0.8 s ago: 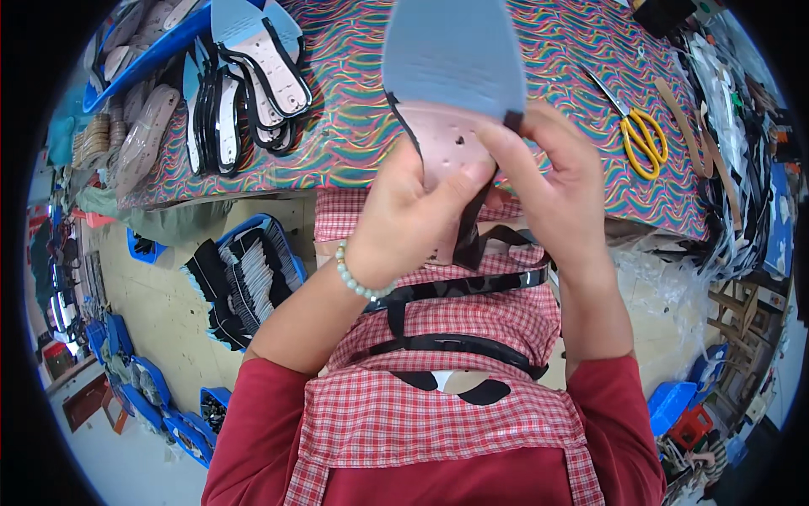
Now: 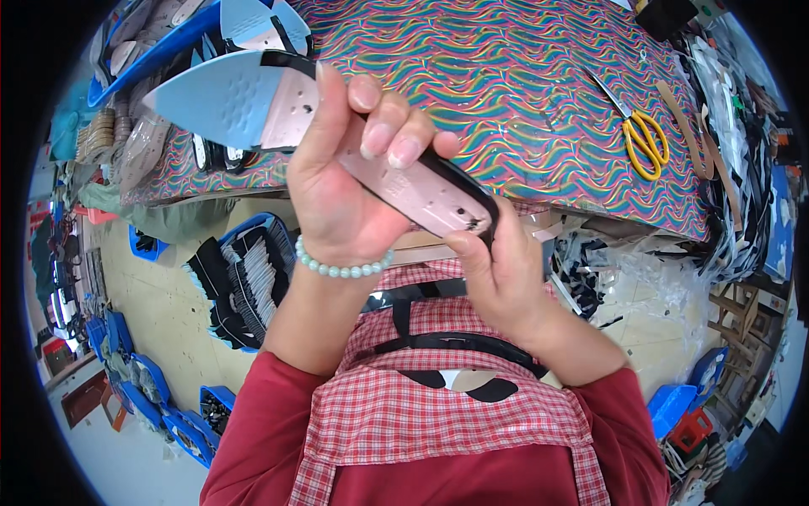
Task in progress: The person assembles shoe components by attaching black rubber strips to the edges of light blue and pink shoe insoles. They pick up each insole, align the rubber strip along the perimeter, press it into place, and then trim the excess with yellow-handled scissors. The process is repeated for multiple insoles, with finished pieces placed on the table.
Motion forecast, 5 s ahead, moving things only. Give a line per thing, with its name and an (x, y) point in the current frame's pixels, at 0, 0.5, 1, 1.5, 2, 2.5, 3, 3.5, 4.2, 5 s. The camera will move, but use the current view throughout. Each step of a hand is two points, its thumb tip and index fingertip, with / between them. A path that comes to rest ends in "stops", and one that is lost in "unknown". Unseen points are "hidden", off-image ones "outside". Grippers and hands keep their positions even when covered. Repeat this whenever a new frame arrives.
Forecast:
light blue and pink insole: (348, 149) (491, 199) (442, 235) (420, 194) (435, 180) (396, 175) (363, 153) (225, 183) (281, 213) (326, 246)
black rubber strip: (461, 181) (531, 182) (493, 186) (457, 184) (443, 145) (473, 209) (436, 195) (374, 113) (339, 184) (329, 197)
yellow-handled scissors: (635, 128) (635, 128) (635, 128) (635, 128) (635, 128) (635, 128) (635, 128) (628, 131) (386, 266) (508, 97)
left hand: (312, 80)/(350, 108) (455, 200)/(469, 161) (449, 229)/(476, 185) (428, 144)/(466, 130) (482, 192)/(512, 175) (449, 165)/(461, 181) (420, 217)/(455, 174) (207, 173)/(254, 129) (278, 200)/(326, 175) (205, 209)/(309, 111)
right hand: (452, 229)/(472, 179) (546, 226)/(549, 174) (533, 211)/(544, 177) (477, 229)/(502, 218) (504, 221)/(507, 206) (492, 234)/(491, 233) (448, 256)/(444, 221) (631, 149)/(641, 119) (406, 299)/(401, 210) (424, 249)/(431, 244)

